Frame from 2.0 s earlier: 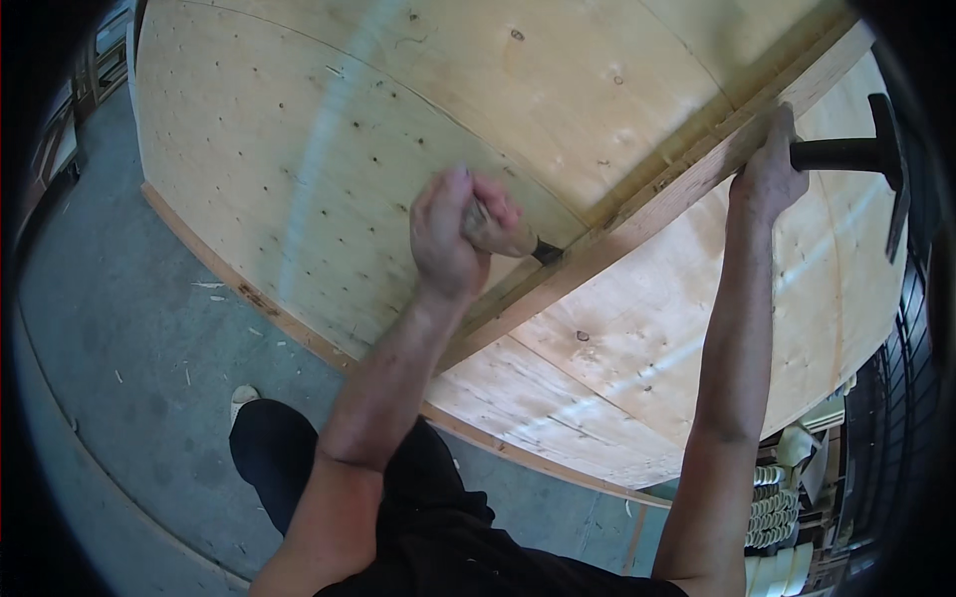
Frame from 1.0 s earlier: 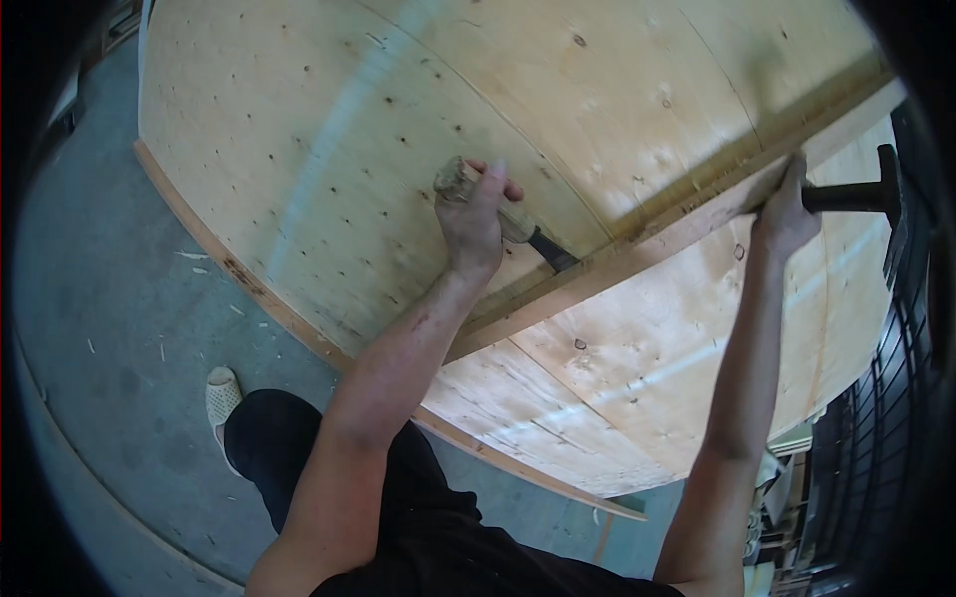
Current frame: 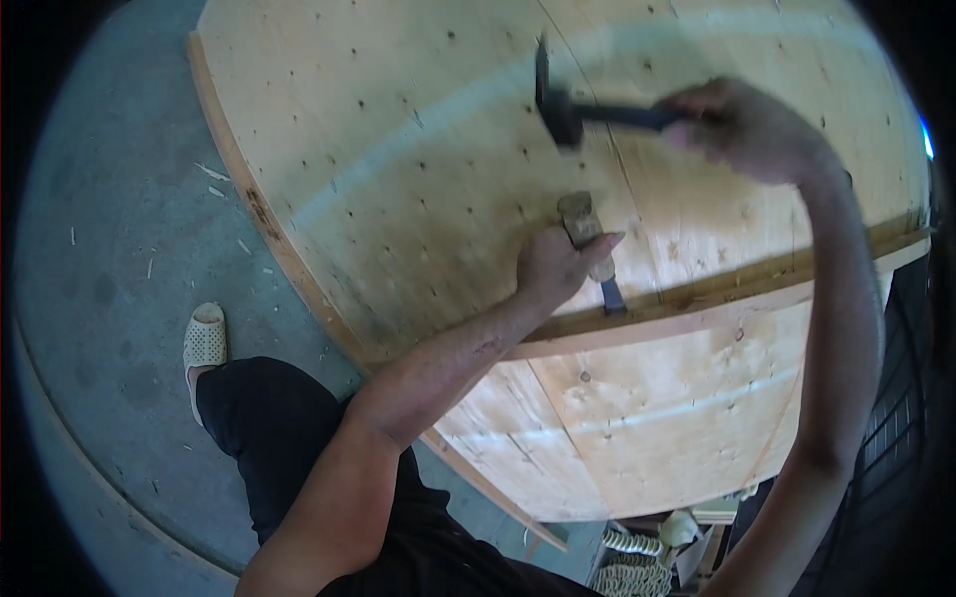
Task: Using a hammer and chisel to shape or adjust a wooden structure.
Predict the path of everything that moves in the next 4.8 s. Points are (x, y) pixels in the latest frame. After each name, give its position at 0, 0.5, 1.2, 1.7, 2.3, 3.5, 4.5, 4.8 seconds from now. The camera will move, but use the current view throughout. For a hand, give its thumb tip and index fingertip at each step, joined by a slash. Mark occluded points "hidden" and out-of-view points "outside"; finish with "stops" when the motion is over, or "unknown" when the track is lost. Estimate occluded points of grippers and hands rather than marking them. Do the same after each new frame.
wood-handled chisel: (595, 254) (584, 246) (594, 293) (593, 291) (505, 276) (525, 264) (521, 280) (523, 308)
black claw hammer: (620, 116) (761, 175) (796, 284) (796, 291) (780, 284) (579, 132) (811, 288) (800, 293)
long wooden batten: (717, 303) (717, 303) (717, 303) (717, 303) (717, 303) (717, 303) (717, 303) (685, 314)
left hand: (611, 238)/(589, 243) (594, 223)/(582, 235) (537, 266)/(583, 263) (528, 248)/(569, 249) (454, 214)/(488, 229) (552, 262)/(536, 264) (524, 248)/(503, 237) (523, 308)/(502, 279)
right hand: (673, 126)/(667, 97) (766, 223)/(760, 225) (775, 258)/(773, 269) (781, 263)/(775, 267) (753, 272)/(753, 281) (581, 145)/(570, 118) (798, 257)/(801, 270) (792, 253)/(796, 265)

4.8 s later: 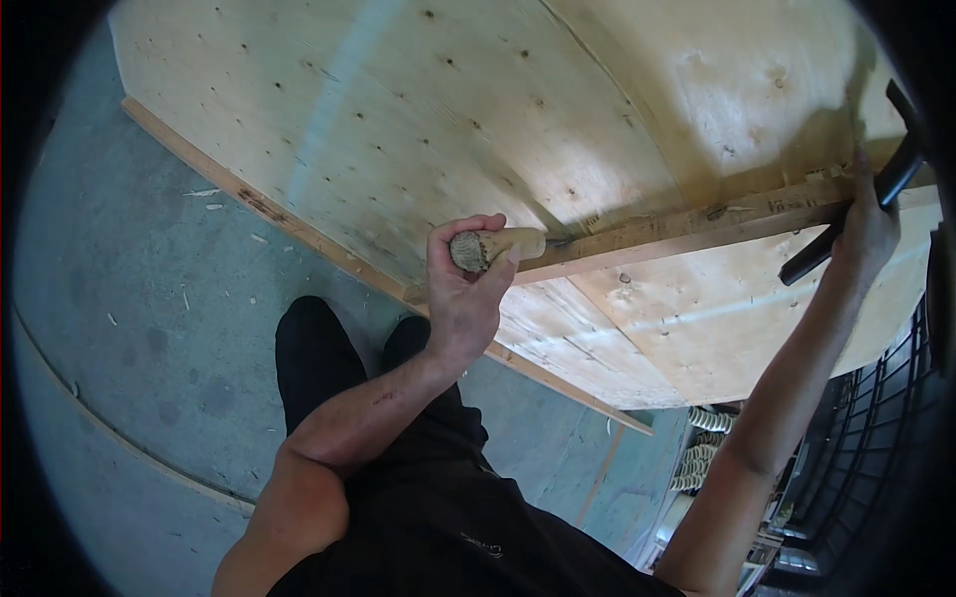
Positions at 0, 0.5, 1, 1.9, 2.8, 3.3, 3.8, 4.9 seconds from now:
wood-handled chisel: (511, 246) (475, 199) (522, 186) (520, 189) (531, 180) (539, 195) (531, 198) (536, 253)
black claw hammer: (869, 201) (875, 207) (870, 195) (870, 190) outside (541, 117) (876, 278) (857, 251)
left hand: (510, 247)/(479, 218) (450, 156)/(434, 153) (498, 138)/(478, 125) (510, 144)/(491, 135) (545, 172)/(530, 188) (554, 180)/(539, 191) (505, 146)/(496, 142) (513, 253)/(501, 253)
right hand: (856, 146)/(862, 159) (847, 173)/(863, 183) (842, 167)/(854, 179) (844, 164)/(855, 171) (432, 28)/outside (556, 129)/(539, 95) (871, 225)/(870, 227) (831, 203)/(828, 221)

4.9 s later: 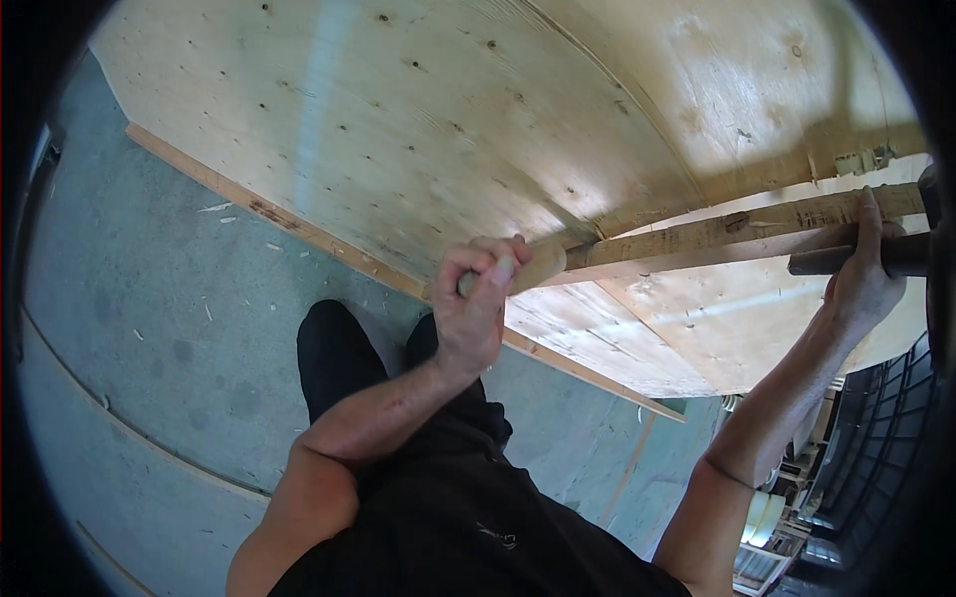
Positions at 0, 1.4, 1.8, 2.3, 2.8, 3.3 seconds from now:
wood-handled chisel: (529, 266) (448, 230) (451, 229) (472, 220) (481, 229) (477, 234)
black claw hammer: (890, 255) (901, 263) (557, 221) (400, 155) (449, 172) (854, 302)
long wooden batten: (739, 231) (719, 246) (675, 261) stops
left hand: (503, 267)/(490, 268) (413, 204)/(431, 205) (479, 223)/(469, 220) (497, 222)/(486, 247) (499, 231)/(481, 225) (477, 214)/(454, 195)
right hand: (864, 197)/(860, 218) (888, 218)/(886, 224) (562, 279)/(598, 233) (381, 160)/(353, 141) (448, 185)/(429, 162) (873, 266)/(868, 253)

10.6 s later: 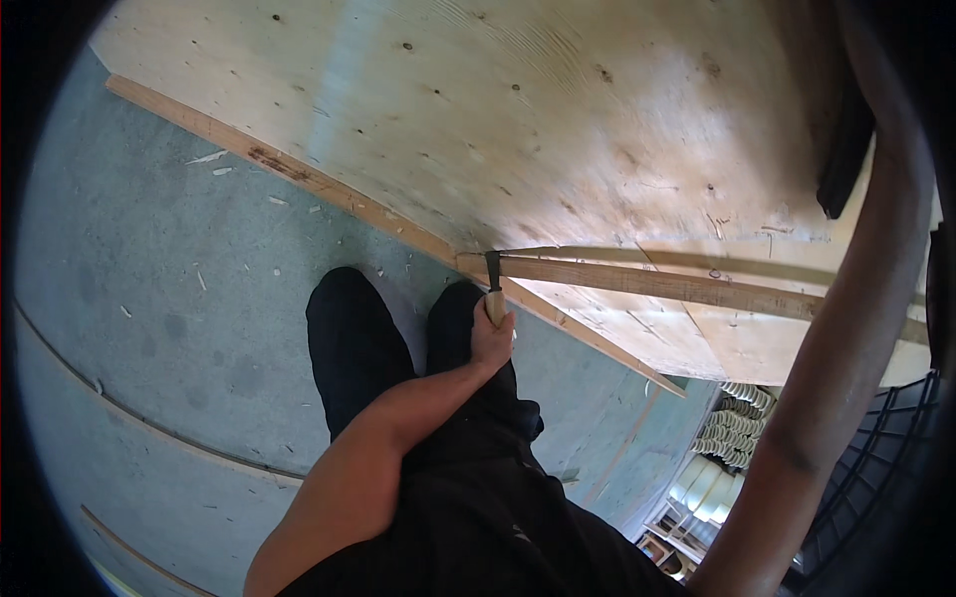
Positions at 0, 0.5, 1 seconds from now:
wood-handled chisel: (494, 297) (404, 316) (413, 325)
long wooden batten: (747, 297) (791, 262) (791, 262)
left hand: (510, 314)/(491, 301) (425, 327)/(422, 316) (472, 372)/(474, 288)

